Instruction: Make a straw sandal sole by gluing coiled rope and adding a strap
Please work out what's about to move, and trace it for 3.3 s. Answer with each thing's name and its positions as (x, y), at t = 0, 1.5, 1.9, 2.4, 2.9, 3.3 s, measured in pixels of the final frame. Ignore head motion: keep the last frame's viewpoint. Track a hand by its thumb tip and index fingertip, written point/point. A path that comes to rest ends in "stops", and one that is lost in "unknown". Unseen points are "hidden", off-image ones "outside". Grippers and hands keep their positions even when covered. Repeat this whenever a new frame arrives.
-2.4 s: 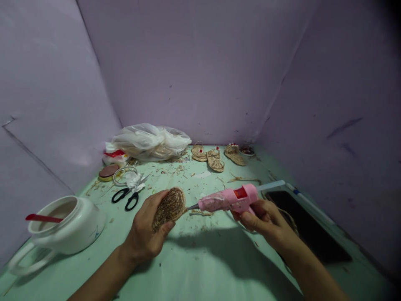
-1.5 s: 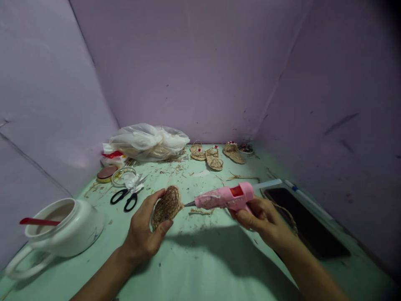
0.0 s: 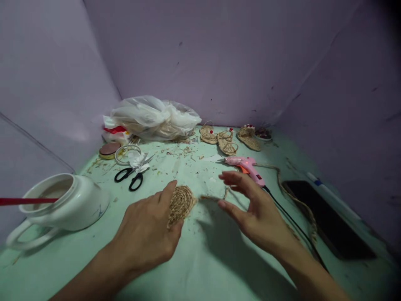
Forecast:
coiled straw rope sole: (180, 207) (207, 240) (210, 244) (210, 253) (211, 259) (204, 251)
left hand: (177, 218)/(176, 183) (195, 230)/(184, 194) (199, 223)/(198, 226) (198, 233)/(195, 242) (197, 235)/(200, 239) (198, 241)/(201, 217)
right hand: (217, 204)/(217, 182) (205, 212)/(198, 219) (212, 210)/(209, 207) (213, 213)/(209, 216) (214, 220)/(210, 228) (212, 219)/(213, 217)

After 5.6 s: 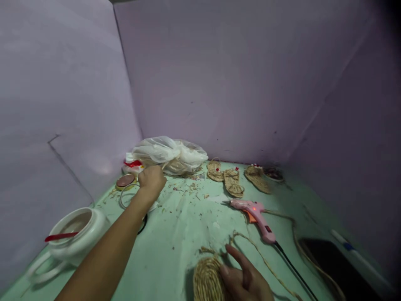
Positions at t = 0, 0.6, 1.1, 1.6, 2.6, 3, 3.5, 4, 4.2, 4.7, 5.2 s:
coiled straw rope sole: (208, 284) (208, 284) (208, 284) (208, 284) (208, 284) outside (204, 287) outside outside (206, 273) (217, 276)
flat straw strip: hidden (189, 227) (192, 257) (191, 264) (182, 238) (179, 231) (168, 232) (220, 282) (211, 214) (205, 226) (198, 242)
loose twisted straw rope: (281, 280) (281, 280) (281, 280) (281, 280) (281, 280) (281, 280) (281, 280) outside outside outside outside
left hand: (159, 177)/(157, 175) (197, 226)/(191, 230) (206, 261)/(198, 259) (177, 221)/(178, 227) (153, 198)/(157, 200) (182, 230)/(182, 235) (182, 226)/(176, 229) (227, 264)/(223, 268) (219, 210)/(219, 213) (207, 272)/(204, 259) (142, 177)/(138, 186)

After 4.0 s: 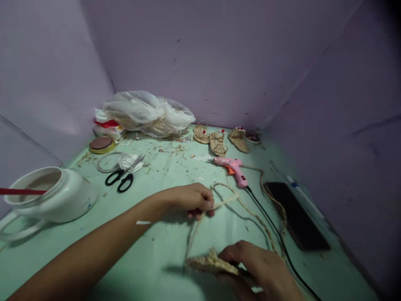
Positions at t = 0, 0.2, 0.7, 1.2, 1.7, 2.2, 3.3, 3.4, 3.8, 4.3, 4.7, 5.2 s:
coiled straw rope sole: (213, 266) (216, 234) (193, 206) (202, 208) (197, 204) (198, 209) (201, 207) (203, 207) (208, 209) (215, 217) (213, 219) (202, 223)
flat straw strip: (204, 215) (197, 167) (193, 175) (186, 187) (177, 205) (174, 215) (201, 223) (201, 224) (208, 231) (207, 234) hidden hidden
loose twisted straw rope: (266, 230) (261, 222) (264, 228) stops
left hand: (210, 203)/(207, 205) (206, 163)/(205, 166) (194, 208)/(192, 200) (118, 133)/(115, 143) (194, 192)/(190, 192) (200, 200)/(178, 188) (192, 204)/(198, 208) (190, 201)/(197, 205) (203, 211)/(201, 213) (199, 218)/(205, 224) stops
right hand: (224, 269)/(217, 264) (223, 241)/(220, 238) (209, 208)/(202, 213) (211, 213)/(203, 207) (208, 211)/(200, 201) (211, 211)/(197, 188) (208, 216)/(193, 201) (207, 214)/(194, 202) (206, 210)/(204, 217) (211, 215)/(212, 223) (208, 222)/(211, 233) (207, 228)/(199, 228)

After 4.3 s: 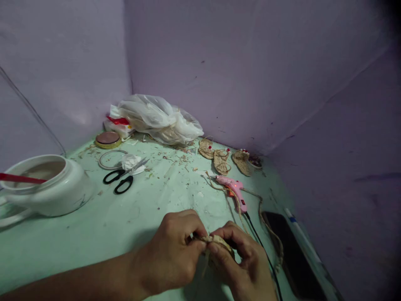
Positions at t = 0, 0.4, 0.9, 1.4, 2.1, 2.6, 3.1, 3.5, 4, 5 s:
coiled straw rope sole: (216, 243) (214, 245) (202, 246) (203, 250) (218, 247) (213, 239) (214, 237) (213, 236) (209, 225) (211, 229)
left hand: (199, 240)/(205, 248) (196, 238)/(200, 247) (199, 241)/(203, 248) (201, 245)/(204, 256) (211, 250)/(226, 237) (216, 241)/(229, 249) (220, 238)/(224, 246) (223, 236)/(220, 259) (216, 225)/(217, 231) (215, 234)/(224, 244)
right hand: (213, 240)/(212, 249) (208, 247)/(209, 259) (206, 253)/(197, 251) (208, 253)/(198, 251) (215, 249)/(209, 249) (207, 245)/(203, 239) (232, 239)/(231, 240) (229, 235)/(229, 243) (224, 223)/(220, 214) (217, 231)/(213, 231)

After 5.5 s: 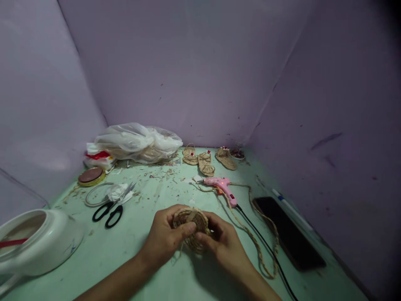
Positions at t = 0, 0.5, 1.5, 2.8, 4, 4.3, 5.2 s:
coiled straw rope sole: (192, 227) (206, 218) (191, 259) (189, 234) (182, 240) (178, 242) (165, 248)
flat straw strip: (182, 243) (196, 223) (166, 217) (145, 217) (148, 208) stops
left hand: (198, 225)/(197, 216) (197, 247)/(185, 258) (146, 190)/(145, 200) (130, 184)/(129, 185) (182, 234)/(189, 229) (178, 234)/(183, 230) (163, 236)/(168, 231)
right hand: (194, 235)/(191, 215) (209, 217)/(207, 213) (189, 256)/(184, 250) (210, 236)/(195, 234) (191, 245)/(193, 239) (229, 196)/(231, 191) (218, 190)/(225, 195)

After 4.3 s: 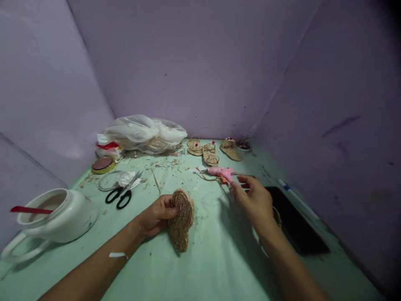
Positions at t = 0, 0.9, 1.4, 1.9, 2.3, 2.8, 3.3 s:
coiled straw rope sole: (181, 220) (169, 225) (173, 218) (181, 245) (182, 239) (200, 206) (202, 205)
pink hot glue gun: (224, 174) (228, 169) (242, 170) (217, 180) (227, 180) (229, 183) (231, 183)
left hand: (180, 212)/(186, 211) (167, 214)/(172, 211) (179, 209)/(177, 208) (196, 228)/(191, 229) (194, 220)/(191, 221) (130, 196)/(131, 193) (124, 201)/(125, 198)
right hand: (231, 183)/(234, 180) (220, 178)/(228, 182) (226, 184)/(228, 182) (198, 203)/(204, 197) (206, 194)/(210, 195) (203, 201)/(210, 197) (205, 200)/(213, 197)

